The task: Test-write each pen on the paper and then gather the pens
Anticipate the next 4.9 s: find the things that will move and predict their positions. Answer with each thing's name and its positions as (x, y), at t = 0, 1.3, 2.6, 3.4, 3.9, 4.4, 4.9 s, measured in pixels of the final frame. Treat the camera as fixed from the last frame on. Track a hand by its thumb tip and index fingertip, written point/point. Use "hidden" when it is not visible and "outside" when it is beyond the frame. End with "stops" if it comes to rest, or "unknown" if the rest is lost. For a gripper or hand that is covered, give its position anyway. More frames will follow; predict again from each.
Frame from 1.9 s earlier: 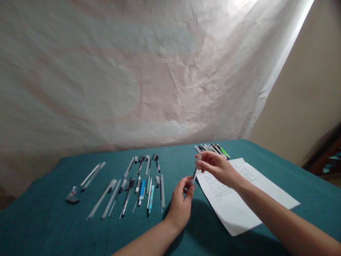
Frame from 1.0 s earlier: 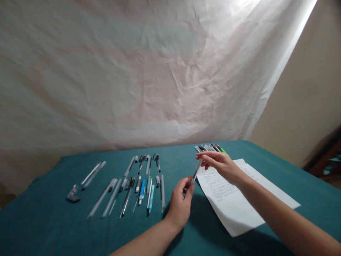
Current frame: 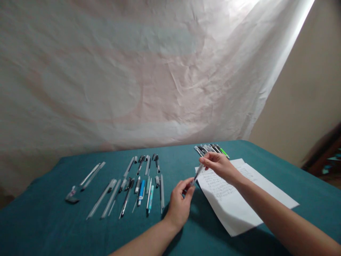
clear pen with dark end: (198, 173) (197, 172) (196, 176) (197, 175) (197, 176) (192, 171) (193, 173)
left hand: (194, 187)/(195, 179) (196, 188)/(195, 179) (198, 191)/(195, 182) (200, 191)/(198, 185) (199, 191)/(198, 186) (195, 187)/(189, 175) (201, 193)/(202, 186)
right hand: (201, 159)/(201, 164) (200, 160)/(199, 163) (199, 162)/(195, 165) (201, 161)/(195, 162) (200, 162)/(194, 164) (195, 179)/(185, 171) (196, 179)/(186, 172)

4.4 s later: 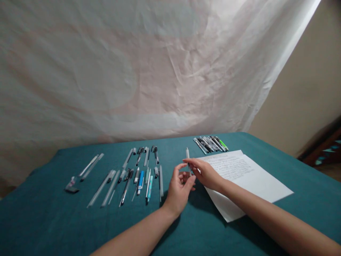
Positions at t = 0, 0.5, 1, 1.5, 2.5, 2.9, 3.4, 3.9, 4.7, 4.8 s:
clear pen with dark end: (190, 162) (191, 164) (209, 150) (236, 179) (241, 179) stops
left hand: (193, 178)/(187, 166) (199, 183)/(200, 176) (210, 198)/(208, 177) (217, 213)/(221, 203) stops
right hand: (193, 169)/(183, 162) (194, 169)/(184, 163) (205, 153)/(200, 148) (227, 179)/(222, 178) (227, 182)/(231, 187) stops

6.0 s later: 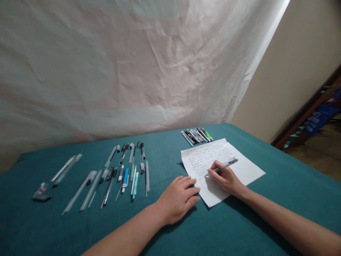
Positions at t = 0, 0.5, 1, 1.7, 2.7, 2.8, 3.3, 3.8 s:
clear pen with dark end: (222, 168) (221, 168) (222, 168) (222, 168) (169, 165) (166, 165) (159, 168) (176, 138)
left hand: (199, 200)/(203, 192) (199, 199)/(203, 192) (199, 199)/(202, 192) (199, 200)/(203, 192) (185, 191)/(189, 182) (184, 190)/(187, 181) (180, 184)/(180, 175) (179, 183)/(181, 175)
right hand: (209, 171)/(213, 175) (210, 171)/(213, 175) (210, 170)/(213, 174) (210, 171)/(214, 175) (172, 163)/(170, 160) (171, 162)/(167, 159) (167, 165)/(168, 160) (180, 140)/(180, 139)

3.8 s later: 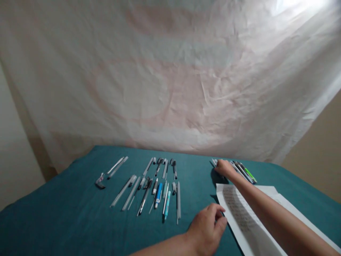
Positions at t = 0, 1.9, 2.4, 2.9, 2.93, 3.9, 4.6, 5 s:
clear pen with dark end: (216, 166) (221, 171) stops
frosted clear pen barrel: (179, 200) (180, 201) (188, 193) (196, 194) (197, 195) (202, 185) (186, 191) (187, 192)
thin black ink refill: (177, 207) (177, 207) hidden hidden hidden (195, 181) (213, 185) (221, 194)
right hand: (218, 169)/(217, 167) (187, 209)/(180, 208) (189, 204)/(189, 203) (205, 203)/(200, 192) (205, 202)/(200, 192) (197, 189)/(199, 189) (227, 191)/(226, 195) (234, 196)/(232, 200)

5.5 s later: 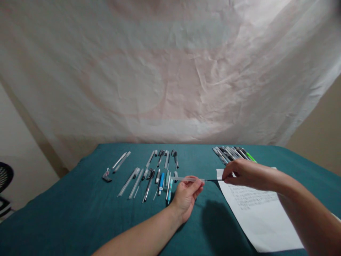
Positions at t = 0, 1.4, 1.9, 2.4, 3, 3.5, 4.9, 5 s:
frosted clear pen barrel: (189, 179) (194, 189) (195, 190) (195, 187) (181, 178) stops
small black pen end plug: (175, 182) hidden hidden hidden (200, 174) (198, 175) stops
left hand: (200, 181)/(197, 180) (209, 196)/(210, 192) (210, 198)/(209, 193) (207, 192)/(206, 189) (193, 178)/(190, 175) stops

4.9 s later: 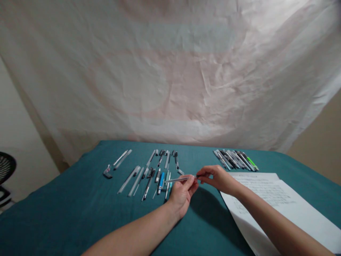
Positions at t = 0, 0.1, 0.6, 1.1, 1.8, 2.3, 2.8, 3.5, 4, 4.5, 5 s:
right hand: (200, 179)/(197, 179) (200, 179)/(197, 179) (200, 178)/(199, 180) (200, 180)/(200, 180) (199, 173)/(201, 184) (198, 175)/(201, 183) (199, 176)/(202, 184) (202, 179)/(202, 180) (200, 179)/(201, 180) (200, 178)/(201, 184) (198, 177)/(200, 185)

